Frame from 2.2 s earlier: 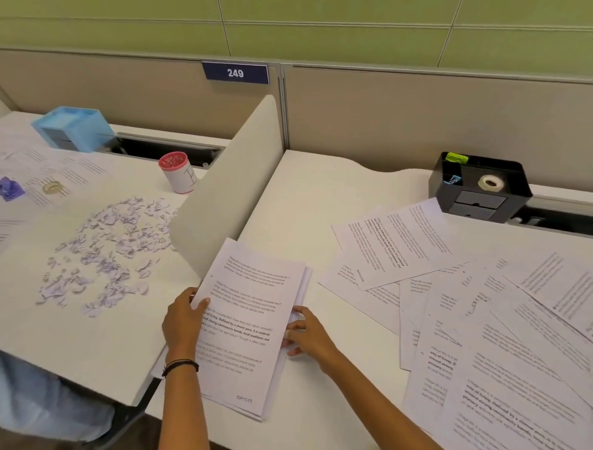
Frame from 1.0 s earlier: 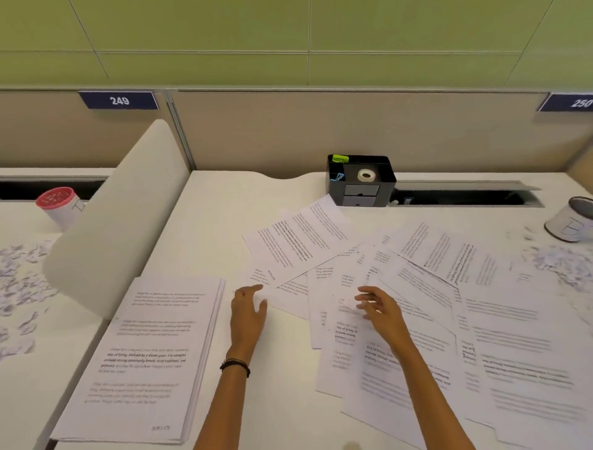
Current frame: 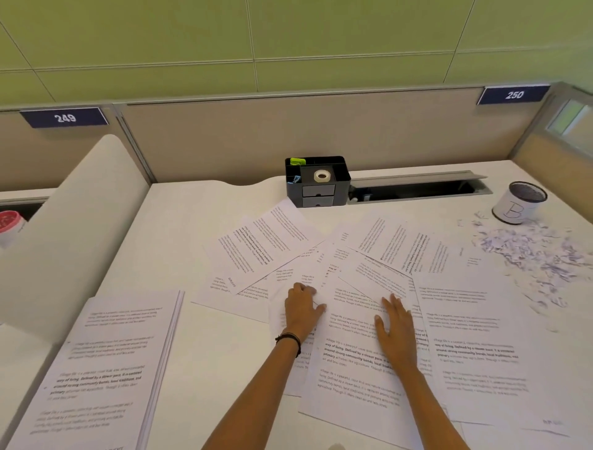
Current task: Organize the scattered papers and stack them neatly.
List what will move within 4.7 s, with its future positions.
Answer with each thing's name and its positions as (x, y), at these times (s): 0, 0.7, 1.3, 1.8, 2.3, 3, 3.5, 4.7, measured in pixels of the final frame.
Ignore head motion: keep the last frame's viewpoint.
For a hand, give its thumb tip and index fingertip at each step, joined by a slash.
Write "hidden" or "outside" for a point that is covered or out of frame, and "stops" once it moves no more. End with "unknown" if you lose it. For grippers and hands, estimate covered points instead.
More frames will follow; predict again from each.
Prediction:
bundle of printed white sheets: (361, 357) (363, 356) (360, 355) (333, 357) (328, 365) (334, 349) (340, 341) (342, 340)
left hand: (325, 302)/(315, 289) (337, 299)/(333, 302) (335, 302)/(334, 308) (307, 304)/(301, 312) (314, 308)/(299, 295) (316, 306)/(306, 291) (313, 308)/(306, 288) (312, 310)/(311, 297)
right hand: (377, 317)/(384, 300) (379, 315)/(385, 300) (351, 298)/(350, 284) (341, 313)/(336, 294) (330, 333)/(312, 335) (335, 293)/(340, 270) (344, 287)/(340, 278) (347, 304)/(348, 288)

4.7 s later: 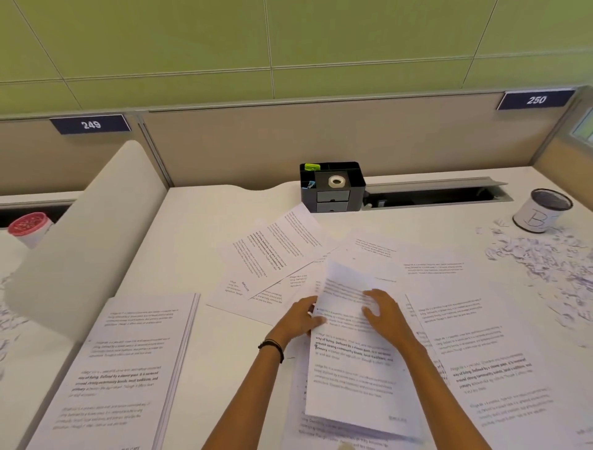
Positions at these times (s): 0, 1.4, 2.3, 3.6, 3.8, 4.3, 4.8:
bundle of printed white sheets: (357, 348) (344, 337) (319, 257) (329, 238) (325, 256) (328, 255) (328, 265)
left hand: (326, 316)/(325, 303) (320, 295)/(305, 278) (268, 248)/(259, 236) (292, 238)/(271, 218) (292, 243)/(272, 227) (289, 238)/(272, 223) (294, 257)/(282, 242)
right hand: (362, 311)/(363, 295) (375, 312)/(380, 295) (359, 240)/(364, 227) (359, 227)/(368, 215) (353, 240)/(361, 225) (351, 241)/(358, 229) (342, 254)/(349, 243)

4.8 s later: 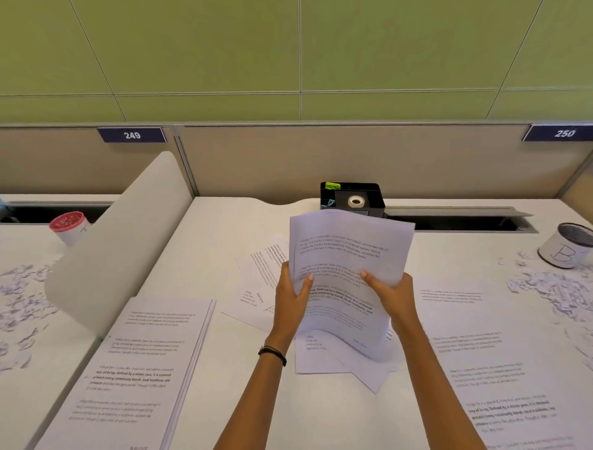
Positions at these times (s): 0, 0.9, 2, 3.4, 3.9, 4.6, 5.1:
bundle of printed white sheets: (345, 283) (340, 285) (213, 353) (138, 367) stops
bundle of printed white sheets: (496, 394) (496, 394) (496, 394) (496, 394) (496, 394) (540, 410) outside
left hand: (312, 273)/(301, 257) (302, 274)/(294, 262) (164, 322)/(161, 315) (168, 318)/(173, 312) (274, 322)/(282, 315) (419, 363)/(418, 361) (452, 365)/(449, 360)
right hand: (359, 273)/(367, 263) (366, 281)/(371, 274) (238, 320)/(242, 311) (310, 313)/(302, 307) (410, 346)/(416, 335) (439, 366)/(443, 333) (455, 361)/(467, 328)

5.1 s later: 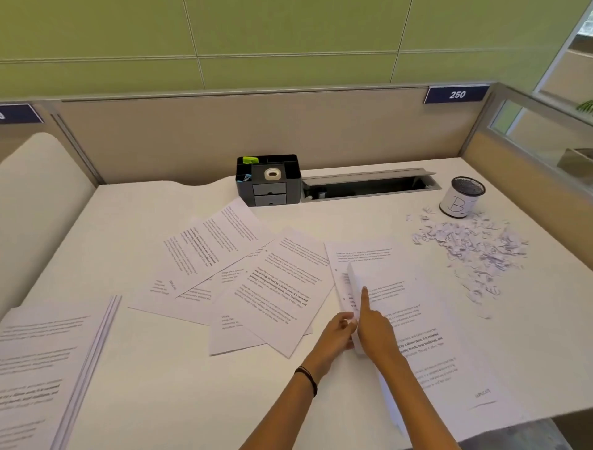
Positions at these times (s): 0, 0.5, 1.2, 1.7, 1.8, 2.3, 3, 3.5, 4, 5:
bundle of printed white sheets: (422, 343) (444, 344) (415, 311) (414, 291) (416, 291) (423, 291) (401, 289) (369, 217) (334, 202) (340, 222)
left hand: (355, 318)/(356, 314) (351, 336)/(354, 322) (332, 310)/(313, 283) (350, 298)/(344, 295) (355, 297)/(345, 305) (359, 281)/(366, 299) (348, 299)/(345, 286) (303, 244)/(300, 231) (272, 235)/(269, 222) (299, 247)/(293, 229)
right hand: (360, 313)/(369, 282) (370, 302)/(372, 279) (359, 278)/(357, 260) (366, 281)/(367, 264) (365, 282)/(367, 265) (362, 274)/(358, 265) (395, 272)/(390, 259) (385, 255)/(389, 244) (362, 237)/(363, 223) (352, 242)/(357, 229)

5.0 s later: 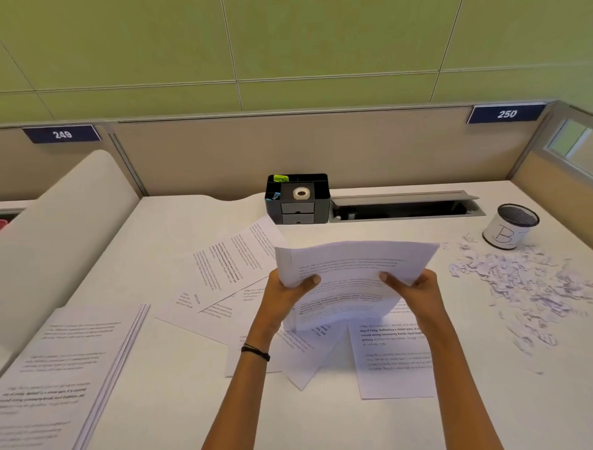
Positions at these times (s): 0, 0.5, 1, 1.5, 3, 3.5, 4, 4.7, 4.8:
bundle of printed white sheets: (350, 283) (348, 280) (350, 284) (353, 277) (215, 316) (109, 385) (61, 391) (43, 389) (43, 389)
left hand: (320, 276)/(315, 256) (309, 265)/(304, 250) (315, 264)/(309, 250) (320, 268)/(312, 249) (161, 288)/(169, 288) (61, 340)/(66, 342) outside (128, 324)/(132, 312) (164, 319)/(168, 307)
right hand: (378, 274)/(384, 260) (378, 273)/(384, 257) (378, 274)/(385, 257) (378, 271)/(386, 252) (243, 288)/(247, 278) (155, 342)/(160, 332) (107, 358)/(111, 340) (212, 322)/(205, 307) (243, 317)/(237, 304)

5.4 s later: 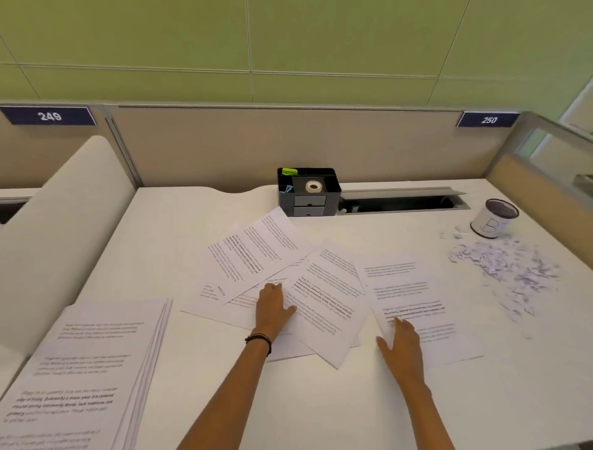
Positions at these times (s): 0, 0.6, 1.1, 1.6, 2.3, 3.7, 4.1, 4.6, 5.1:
bundle of printed white sheets: (322, 302) (327, 304) (350, 319) (343, 320) (330, 314) (345, 323) (331, 297) (319, 276) (324, 283)
left hand: (295, 304)/(279, 284) (296, 304)/(276, 282) (304, 336)/(303, 318) (285, 314)/(279, 307) (275, 307)/(276, 295) (319, 308)/(312, 283) (302, 285)/(297, 270) (291, 261)/(276, 249) (297, 268)/(283, 252)
right hand: (378, 338)/(396, 320) (381, 385)/(388, 357) (353, 318)/(347, 322) (362, 311)/(362, 297) (356, 315)/(373, 295) (380, 300)/(385, 300) (365, 283)/(364, 270) (345, 268)/(351, 257) (346, 273)/(353, 260)

